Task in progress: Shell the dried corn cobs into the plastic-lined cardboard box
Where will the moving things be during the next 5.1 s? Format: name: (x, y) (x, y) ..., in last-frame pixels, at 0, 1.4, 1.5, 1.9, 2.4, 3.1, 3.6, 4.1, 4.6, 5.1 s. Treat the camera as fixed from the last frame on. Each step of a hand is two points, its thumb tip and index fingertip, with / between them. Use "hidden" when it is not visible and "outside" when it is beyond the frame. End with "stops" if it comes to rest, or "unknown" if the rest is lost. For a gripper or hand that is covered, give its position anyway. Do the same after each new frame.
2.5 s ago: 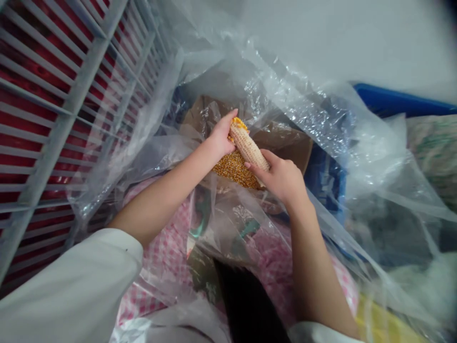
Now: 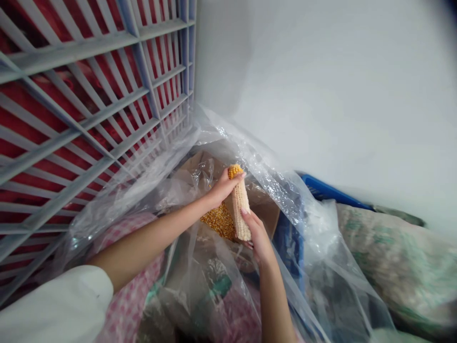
left hand: (245, 173)/(240, 172) (234, 166)/(239, 173) (238, 170)/(238, 171) (237, 169)/(237, 171) (241, 170)/(237, 171) (243, 166)/(240, 174) (240, 165)/(237, 176) stops
right hand: (241, 209)/(234, 213) (240, 209)/(234, 212) (242, 210)/(235, 212) (241, 209)/(234, 212) (239, 211)/(233, 210) (238, 211)/(238, 206) (235, 213)/(240, 207) stops

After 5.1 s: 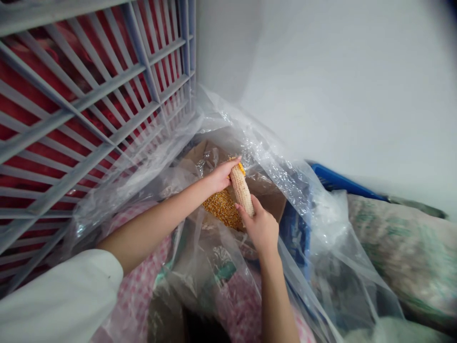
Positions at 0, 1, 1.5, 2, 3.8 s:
left hand: (243, 155)/(239, 163) (253, 157)/(242, 160) (241, 151)/(249, 160) (232, 153)/(241, 163) (220, 144)/(235, 158)
right hand: (239, 205)/(248, 197) (232, 208)/(237, 211) (237, 207)/(242, 209) (234, 206)/(240, 210) (232, 215)/(240, 219)

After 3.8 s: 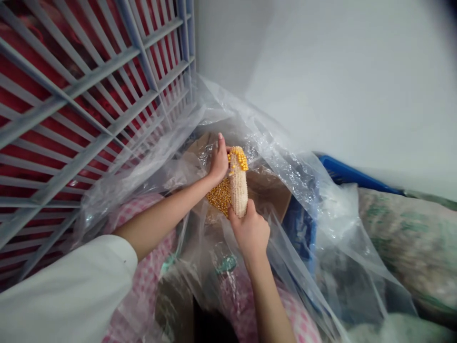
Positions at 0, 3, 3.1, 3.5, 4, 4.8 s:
left hand: (222, 135)/(238, 149) (226, 133)/(251, 151) (232, 136)/(254, 155) (234, 140)/(256, 158) (238, 148)/(253, 167) (235, 153)/(251, 169)
right hand: (234, 207)/(243, 211) (221, 207)/(227, 203) (222, 207)/(225, 202) (229, 213)/(230, 207) (237, 211)/(242, 209) (227, 211)/(231, 210)

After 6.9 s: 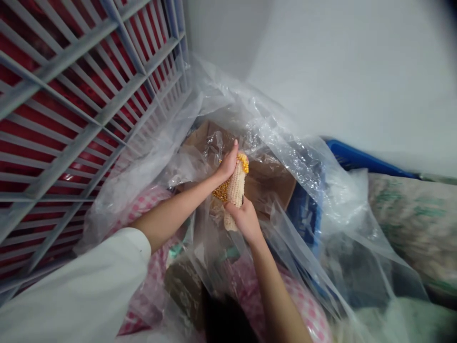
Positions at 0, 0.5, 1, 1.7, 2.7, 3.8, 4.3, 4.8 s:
dried corn cob: (236, 190) (233, 189) (234, 187) (236, 185) (243, 185) (244, 181) (243, 186) (236, 194)
right hand: (228, 204)/(227, 203) (223, 205)/(225, 205) (227, 202)/(229, 201) (227, 202)/(230, 202) (229, 198)/(232, 197) (235, 200)/(237, 202) (235, 200)/(236, 204) (231, 203)/(228, 207)

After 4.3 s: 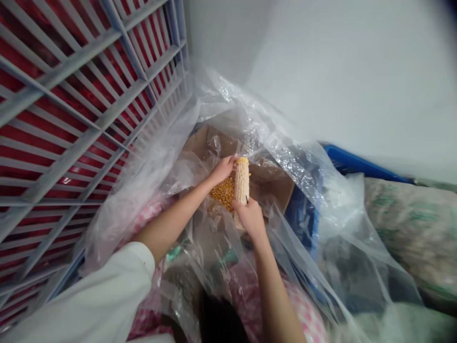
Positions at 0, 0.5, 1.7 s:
dried corn cob: (241, 189) (234, 197) hidden
left hand: (234, 150)/(237, 163) (229, 148)/(246, 164) (242, 181)/(240, 172)
right hand: (234, 203)/(235, 206) (229, 206)/(226, 210) unknown

